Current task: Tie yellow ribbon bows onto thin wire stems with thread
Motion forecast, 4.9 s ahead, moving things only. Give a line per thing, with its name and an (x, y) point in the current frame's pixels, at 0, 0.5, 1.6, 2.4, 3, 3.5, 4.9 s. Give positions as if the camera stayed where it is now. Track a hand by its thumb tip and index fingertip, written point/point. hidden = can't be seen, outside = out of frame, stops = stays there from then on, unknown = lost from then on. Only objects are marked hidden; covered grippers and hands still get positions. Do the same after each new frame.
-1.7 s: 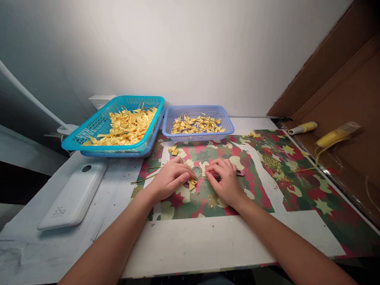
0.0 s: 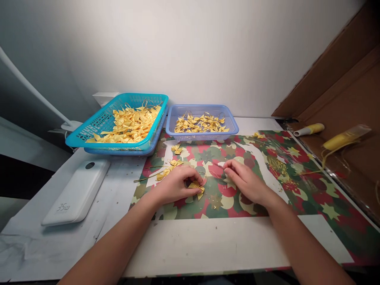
yellow ribbon bow with bell: (198, 189) (197, 189) (197, 189) (199, 191) (208, 177) (197, 170) (209, 179)
pink thread snips: (222, 167) (210, 188) (207, 187) (220, 166) (233, 170) stops
left hand: (201, 189)/(203, 186) (199, 190)/(202, 182) (199, 191)/(202, 183) (197, 183)/(187, 190) (201, 178)/(202, 180) (194, 167)/(194, 160) (206, 181)/(209, 184)
right hand: (226, 167)/(225, 174) (214, 187)/(219, 193) (213, 184)/(216, 191) (220, 172)/(221, 176) (207, 185)/(211, 190) (221, 174)/(222, 183) (217, 181)/(215, 191)

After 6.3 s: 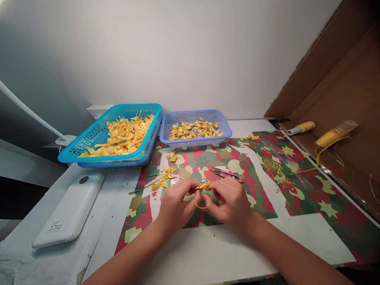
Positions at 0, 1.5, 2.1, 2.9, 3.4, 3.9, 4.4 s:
yellow ribbon bow with bell: (204, 185) (208, 192) (205, 186) stops
thin gold thread: (200, 207) (208, 216) (195, 188) hidden hidden hidden hidden
left hand: (199, 189)/(201, 191) (201, 195)/(207, 196) (187, 178)/(191, 182) (198, 183)/(198, 195) (198, 185)/(198, 196) (198, 185)/(198, 195) (197, 184)/(199, 190)
right hand: (208, 195)/(206, 194) (216, 185)/(207, 184) (209, 188)/(209, 182) (207, 187)/(208, 184) (206, 192)/(206, 192) (208, 185)/(208, 197) (207, 183)/(206, 199)

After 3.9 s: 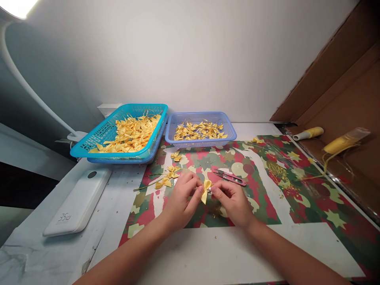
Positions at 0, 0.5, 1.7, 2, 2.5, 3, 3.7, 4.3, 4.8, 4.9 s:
yellow ribbon bow with bell: (206, 190) (206, 189) (174, 175) hidden hidden hidden hidden hidden hidden hidden
left hand: (202, 186)/(201, 196) (200, 185)/(202, 191) (176, 179)/(179, 175) (184, 177)/(183, 180) (200, 177)/(201, 181) (206, 187)/(209, 188) (172, 165)/(172, 166) (181, 173)/(184, 170) (193, 204)/(191, 199) (193, 198)/(192, 199)
right hand: (211, 186)/(211, 198) (210, 184)/(208, 200) (219, 177)/(218, 190) (218, 177)/(219, 192) (213, 184)/(210, 180) (218, 178)/(216, 183) (217, 179)/(215, 183) (226, 188)/(228, 192) (221, 184)/(224, 190) (219, 186)/(220, 189)

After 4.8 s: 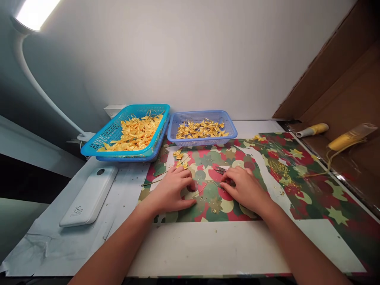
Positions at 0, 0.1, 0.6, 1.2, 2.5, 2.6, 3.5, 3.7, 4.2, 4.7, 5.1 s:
thin gold thread: (204, 188) (204, 188) (200, 190) (207, 180) (206, 181) (208, 181) (207, 187) (206, 188) (205, 193) (203, 199) (204, 196)
left hand: (194, 200)/(193, 195) (194, 194)/(193, 195) (198, 187)/(197, 189) (207, 181)/(203, 196) (203, 177)/(209, 180) (206, 180)/(210, 184) (208, 184)/(204, 193) (206, 183)/(204, 193) (204, 187)/(204, 197) (203, 198)/(199, 206) (205, 190)/(201, 201)
right hand: (222, 181)/(224, 186) (219, 183)/(220, 186) (202, 189)/(200, 194) (210, 176)/(205, 180) (213, 181)/(210, 186) (213, 181)/(211, 186) (207, 186)/(208, 192) (209, 188)/(210, 192) (210, 187)/(210, 192) (210, 189)/(211, 195) (208, 190)/(209, 196)

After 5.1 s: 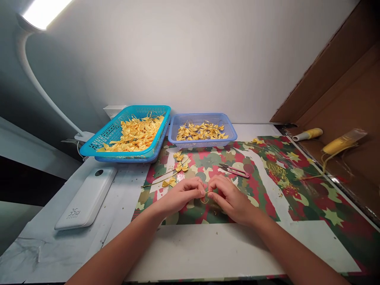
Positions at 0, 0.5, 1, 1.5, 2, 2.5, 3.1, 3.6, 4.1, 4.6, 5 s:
thin gold thread: (205, 198) (207, 185) (211, 182) (209, 183) (210, 188) (209, 191) stops
left hand: (206, 192)/(202, 202) (205, 184)/(203, 196) (209, 199)/(214, 182) (204, 178)/(207, 181) (210, 190)/(210, 193) (212, 190)/(207, 196) (211, 186)/(206, 193) (206, 187)/(203, 197) (204, 189)/(200, 200) (204, 190)/(200, 197) (205, 189)/(202, 197)

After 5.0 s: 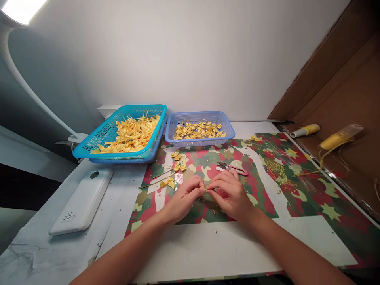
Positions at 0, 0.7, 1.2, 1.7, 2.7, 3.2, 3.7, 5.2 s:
left hand: (203, 188)/(201, 197) (200, 182)/(197, 194) (205, 186)/(201, 196) (199, 182)/(197, 192) (201, 184)/(197, 194) (196, 180)/(193, 189) (195, 179)/(192, 188) (207, 196)/(199, 210)
right hand: (210, 188)/(208, 193) (213, 187)/(212, 186) (207, 187)/(209, 198) (212, 188)/(212, 200) (212, 191)/(213, 203) (213, 190)/(215, 202) (213, 190)/(215, 203) (215, 198)/(213, 203)

